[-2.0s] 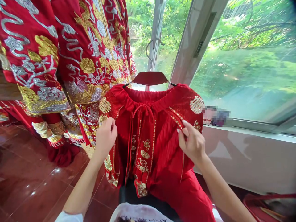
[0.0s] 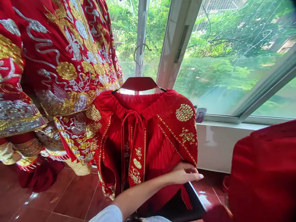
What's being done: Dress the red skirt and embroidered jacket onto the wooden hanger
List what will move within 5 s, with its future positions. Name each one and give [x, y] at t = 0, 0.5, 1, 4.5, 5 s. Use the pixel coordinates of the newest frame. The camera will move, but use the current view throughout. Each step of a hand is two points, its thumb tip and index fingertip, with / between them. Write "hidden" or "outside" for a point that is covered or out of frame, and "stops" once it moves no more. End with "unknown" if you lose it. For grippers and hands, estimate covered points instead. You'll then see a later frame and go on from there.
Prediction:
red pleated skirt: [143, 145] [137, 146] [137, 146] [143, 145] [147, 139]
red gold-embroidered jacket: hidden hidden [161, 189] [87, 166] [95, 158]

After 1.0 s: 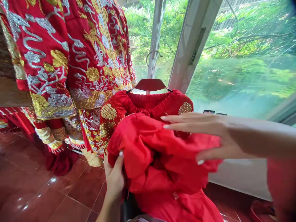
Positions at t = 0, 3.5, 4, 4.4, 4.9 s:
red pleated skirt: [148, 108] [149, 144] [154, 137] [155, 137] [158, 136]
red gold-embroidered jacket: [160, 160] [106, 146] [112, 141] [119, 129] [118, 127]
left hand: [124, 154]/[122, 150] [106, 130]/[106, 127] [128, 121]/[129, 119] [138, 117]/[137, 119] [143, 110]/[141, 109]

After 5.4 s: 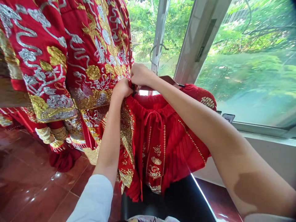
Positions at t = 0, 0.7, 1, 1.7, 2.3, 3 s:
red pleated skirt: [161, 142] [165, 144] [163, 144] [161, 148] stops
red gold-embroidered jacket: [124, 136] [123, 140] hidden hidden [117, 143] [116, 144]
left hand: [131, 92]/[131, 90] [141, 93]/[138, 92] unknown

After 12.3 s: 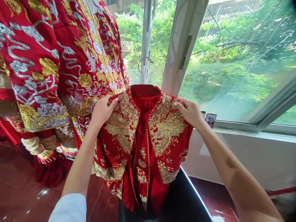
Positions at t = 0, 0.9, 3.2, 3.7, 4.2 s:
left hand: [118, 97]/[115, 99] [127, 87]/[122, 95] unknown
right hand: [174, 102]/[172, 102] [161, 85]/[166, 94] [139, 145]/[137, 152] [137, 132]/[134, 134] [138, 138]/[135, 141]

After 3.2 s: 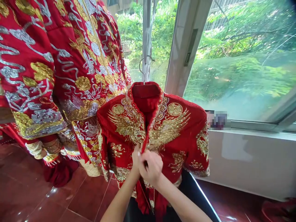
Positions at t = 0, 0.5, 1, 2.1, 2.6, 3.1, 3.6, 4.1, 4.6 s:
red gold-embroidered jacket: [150, 139] [149, 141] [148, 137] [141, 137] [145, 138] [146, 135] stops
right hand: [140, 152]/[139, 159] [139, 136]/[136, 137] [140, 142]/[137, 145] [143, 151]/[141, 140] [164, 179]/[158, 179] [157, 193]/[156, 189] [154, 190]/[158, 191] [153, 190]/[155, 186] [155, 189]/[157, 188]

